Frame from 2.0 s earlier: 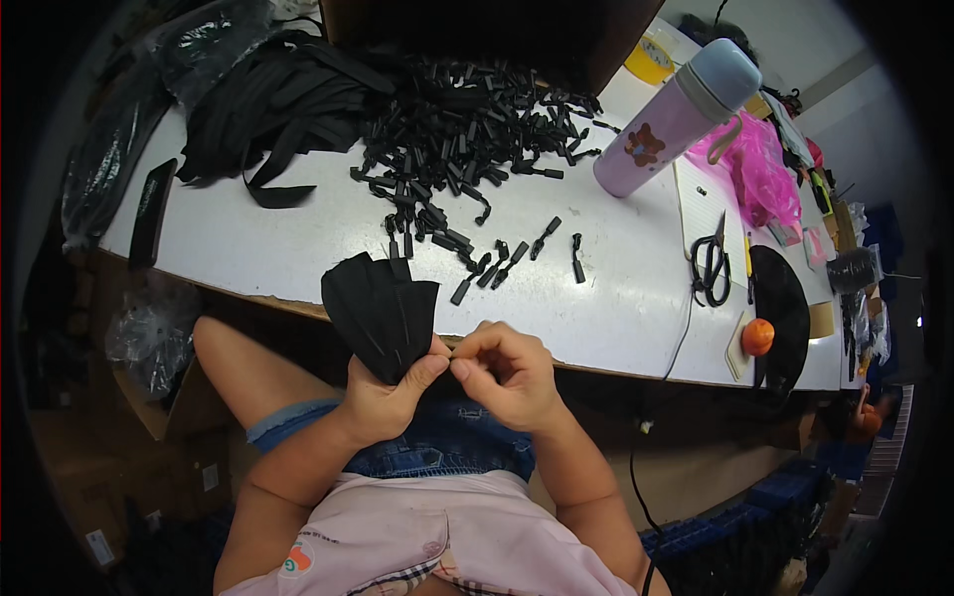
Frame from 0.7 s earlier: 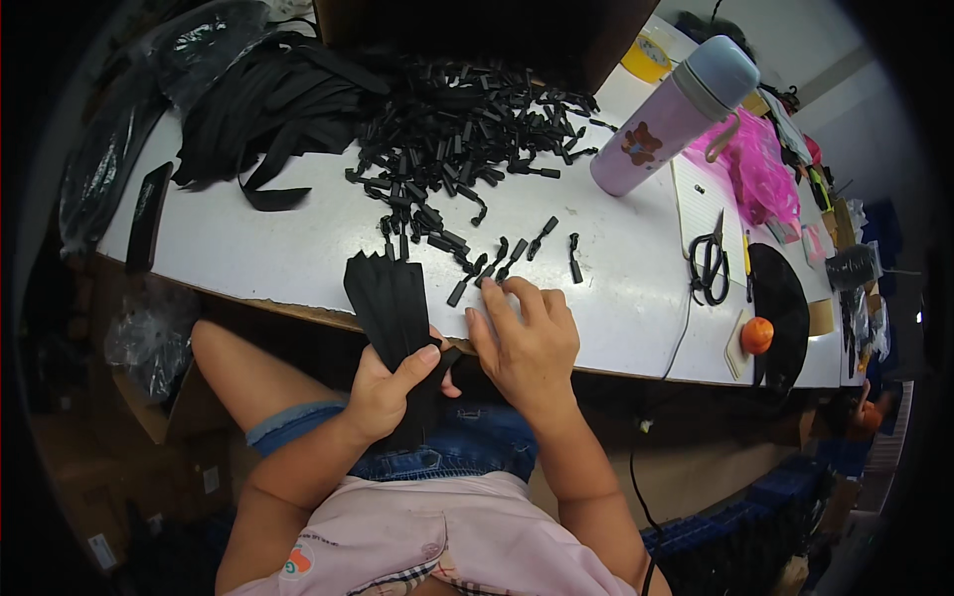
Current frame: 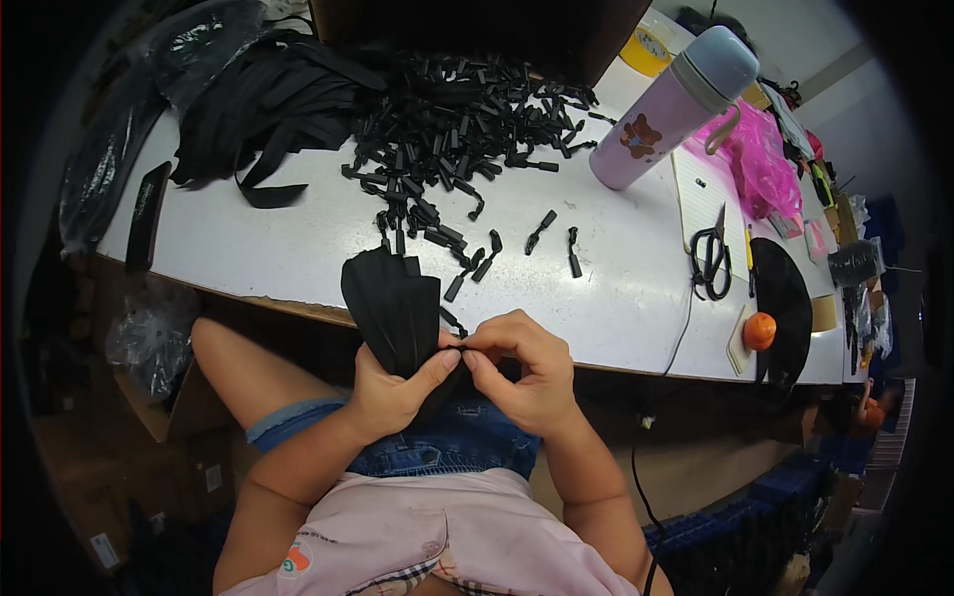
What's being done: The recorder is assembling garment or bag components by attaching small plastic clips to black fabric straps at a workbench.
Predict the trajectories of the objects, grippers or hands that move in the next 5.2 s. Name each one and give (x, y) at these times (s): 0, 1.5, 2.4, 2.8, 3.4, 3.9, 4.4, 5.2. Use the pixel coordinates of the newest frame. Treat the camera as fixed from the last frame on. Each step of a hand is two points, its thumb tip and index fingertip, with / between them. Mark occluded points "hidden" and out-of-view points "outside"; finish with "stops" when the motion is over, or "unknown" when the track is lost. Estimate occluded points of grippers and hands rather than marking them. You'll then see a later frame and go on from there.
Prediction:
bundle of black fabric straps: (396, 319) (376, 318) (399, 325) (406, 320) (404, 329) (405, 328) (334, 342) (386, 324)
black plastic clip: (455, 325) hidden (465, 337) (455, 340) (453, 351) (461, 350) hidden hidden
left hand: (453, 352)/(454, 340) (439, 354)/(445, 334) (446, 371)/(445, 360) (445, 370)/(447, 361) (447, 373)/(446, 362) (449, 375)/(447, 359) (408, 361)/(409, 359) (413, 352)/(433, 359)
right hand: (478, 351)/(479, 337) (456, 358)/(458, 355) (458, 374)/(464, 358) (460, 365)/(464, 358) (460, 374)/(461, 356) (463, 373)/(465, 357) (428, 397)/(427, 378) (444, 275)/(435, 233)

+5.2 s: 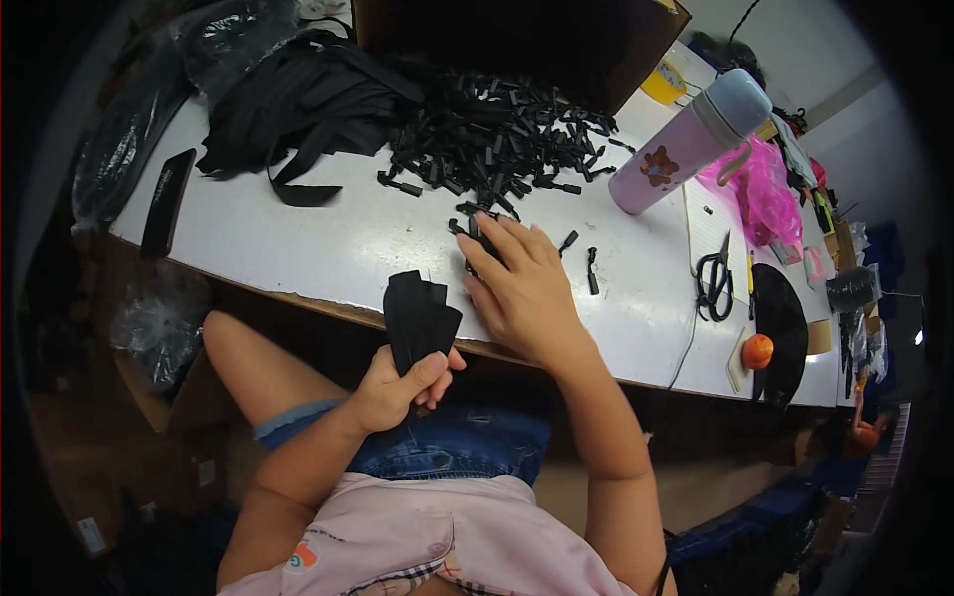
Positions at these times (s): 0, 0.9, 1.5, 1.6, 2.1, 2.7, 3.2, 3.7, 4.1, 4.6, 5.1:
bundle of black fabric straps: (419, 328) (459, 346) (438, 339) (434, 334) (427, 344) (438, 327) (452, 340) (426, 326) (437, 324) (434, 330) (415, 316)
black plastic clip: (499, 287) (499, 287) (499, 287) (499, 287) (499, 287) (533, 312) (499, 339) (492, 340) hidden hidden hidden
left hand: (445, 357)/(461, 365) (472, 383)/(469, 396) (477, 381)/(475, 367) (478, 383)/(478, 367) (477, 378)/(480, 365) (480, 360)/(480, 352) (483, 375)/(484, 364) (480, 365)/(484, 346) (484, 369)/(494, 353) (484, 372)/(493, 354) (462, 355)/(464, 352)
right hand: (478, 285)/(473, 245) (491, 375)/(498, 358) (494, 381)/(495, 378) (495, 378)/(493, 375) (504, 363)/(500, 352) (539, 342)/(546, 329) (503, 373)/(507, 364) (495, 369)/(500, 359) (493, 373)/(495, 367) (494, 376)/(491, 373) (463, 399)/(472, 388)

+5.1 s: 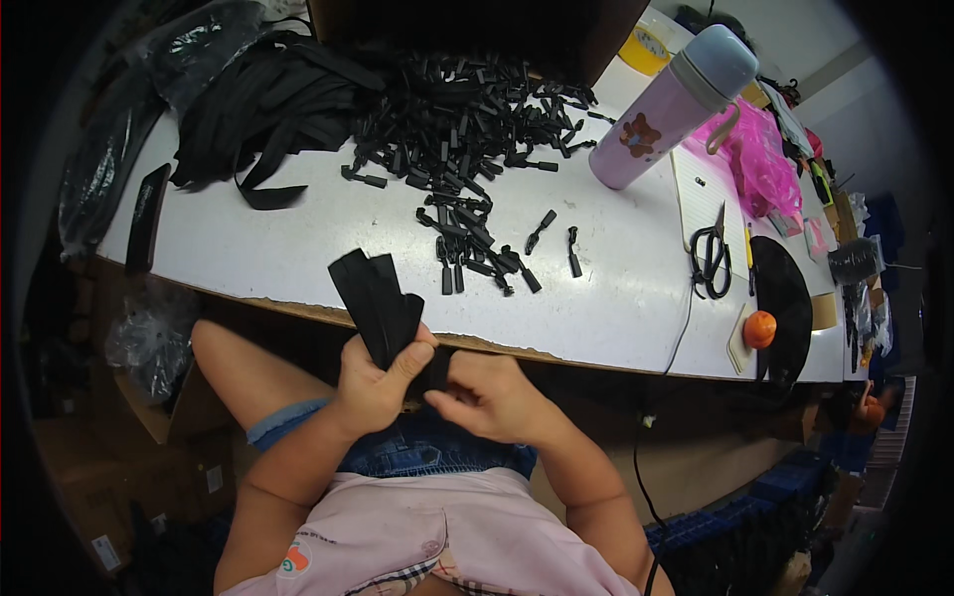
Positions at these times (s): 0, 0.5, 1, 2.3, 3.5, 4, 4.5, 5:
bundle of black fabric straps: (380, 313) (402, 322) (395, 358) (388, 318) (379, 324) (420, 321) (381, 324) (373, 321)
black plastic clip: (498, 279) (498, 279) (498, 279) (465, 344) hidden hidden hidden hidden
left hand: (429, 350)/(433, 346) (445, 378)/(447, 352) (446, 375)/(450, 366) (445, 360)/(446, 338) (435, 354)/(437, 354) (436, 369)/(449, 359) (433, 365)/(428, 349) (413, 343)/(421, 338)
right hand: (437, 395)/(446, 383) (464, 366)/(467, 359) (469, 351)/(472, 345) (465, 362)/(466, 357) (446, 376)/(454, 365) (445, 356)/(432, 336) (452, 361)/(449, 360) (457, 291)/(451, 273)

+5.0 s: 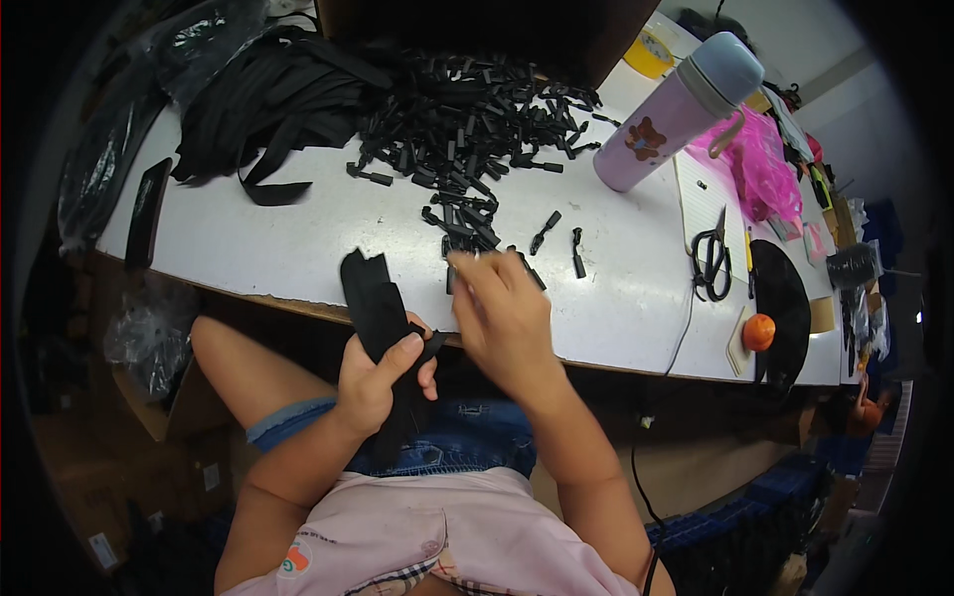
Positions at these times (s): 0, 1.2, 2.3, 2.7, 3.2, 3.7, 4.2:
bundle of black fabric straps: (380, 319) (380, 320) (384, 323) (389, 321) (374, 295) (392, 317) (367, 347)
left hand: (421, 341)/(428, 336) (446, 350)/(446, 330) (448, 358)/(450, 340) (451, 366)/(455, 350) (416, 327)/(427, 330) (447, 383)/(438, 337) (437, 368)/(435, 356)
right hand: (465, 290)/(459, 272) (460, 356)/(466, 342) (462, 360)/(463, 357) (464, 367)/(460, 362) (438, 385)/(448, 368) (433, 378)/(446, 369) (440, 343)/(435, 346)

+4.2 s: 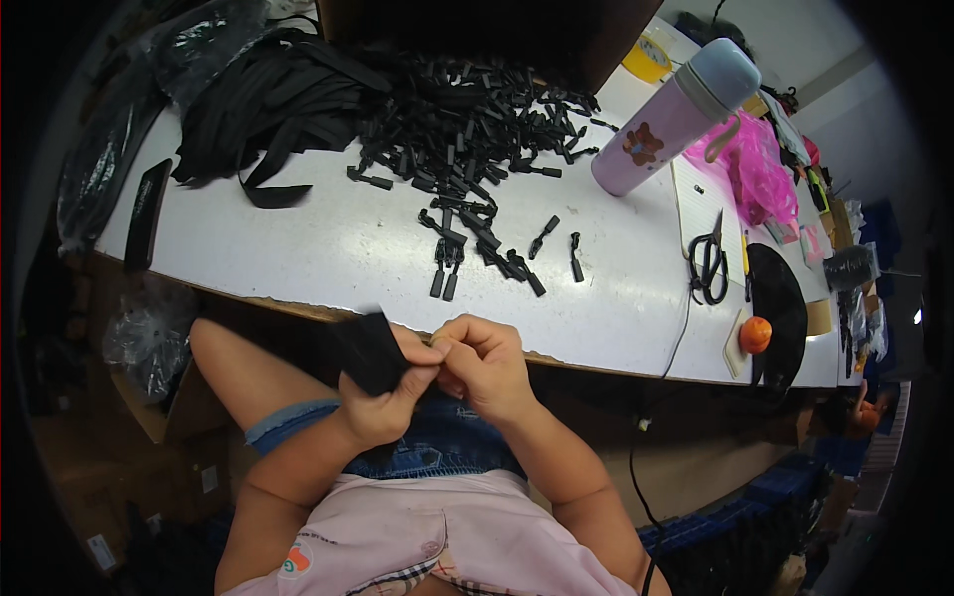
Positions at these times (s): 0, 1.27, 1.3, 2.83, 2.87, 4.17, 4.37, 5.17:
bundle of black fabric straps: (365, 350) (390, 323) (390, 323) (384, 312) (382, 312) (431, 323) (392, 319) (405, 311)
black plastic clip: (508, 268) (444, 320) (444, 319) (460, 335) (460, 335) hidden hidden hidden
left hand: (435, 371)/(433, 359) (451, 350)/(450, 343) (451, 351)/(450, 344) unknown
right hand: (438, 345)/(432, 348) (469, 347)/(467, 333) (468, 347)/(467, 333) (461, 354)/(464, 352) (459, 354)/(462, 350) (444, 368)/(453, 354) (459, 365)/(459, 362) (516, 267)/(524, 257)

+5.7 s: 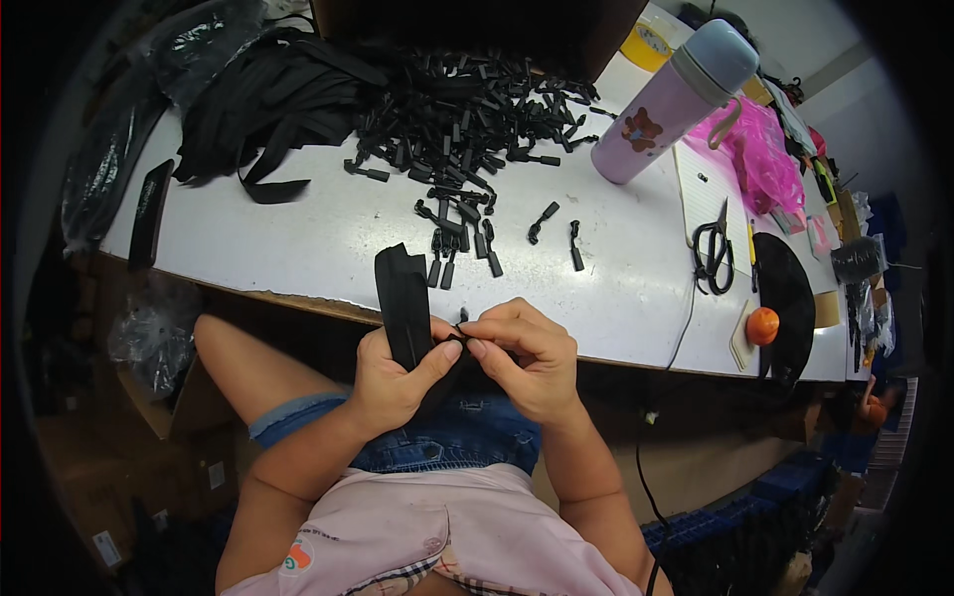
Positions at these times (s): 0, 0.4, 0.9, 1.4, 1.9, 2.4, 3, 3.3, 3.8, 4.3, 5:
bundle of black fabric straps: (405, 310) (396, 308) (391, 309) (398, 315) (394, 311) (393, 308) (429, 313) (396, 319) (394, 311) (414, 312) (399, 307)
black plastic clip: (543, 222) (543, 222) (543, 222) (543, 222) (543, 222) (543, 222) (543, 222) (543, 222) (543, 222) (457, 316) (457, 315)
left hand: (453, 346)/(454, 338) (448, 342)/(447, 325) (446, 351)/(452, 334) (454, 358)/(463, 343) (455, 351)/(461, 335) (447, 356)/(452, 341) (447, 358)/(450, 350) (449, 368)/(448, 344) (437, 340)/(449, 334) (456, 345)/(455, 336) (452, 345)/(451, 338)
right hand: (478, 345)/(469, 329) (472, 341)/(472, 325) (469, 352)/(471, 347) (471, 357)/(477, 355) (464, 354)/(472, 348) (464, 360)/(465, 352) (439, 365)/(451, 346) (459, 367)/(459, 360) (508, 277)/(516, 251) (482, 337)/(485, 323) (473, 352)/(469, 334)

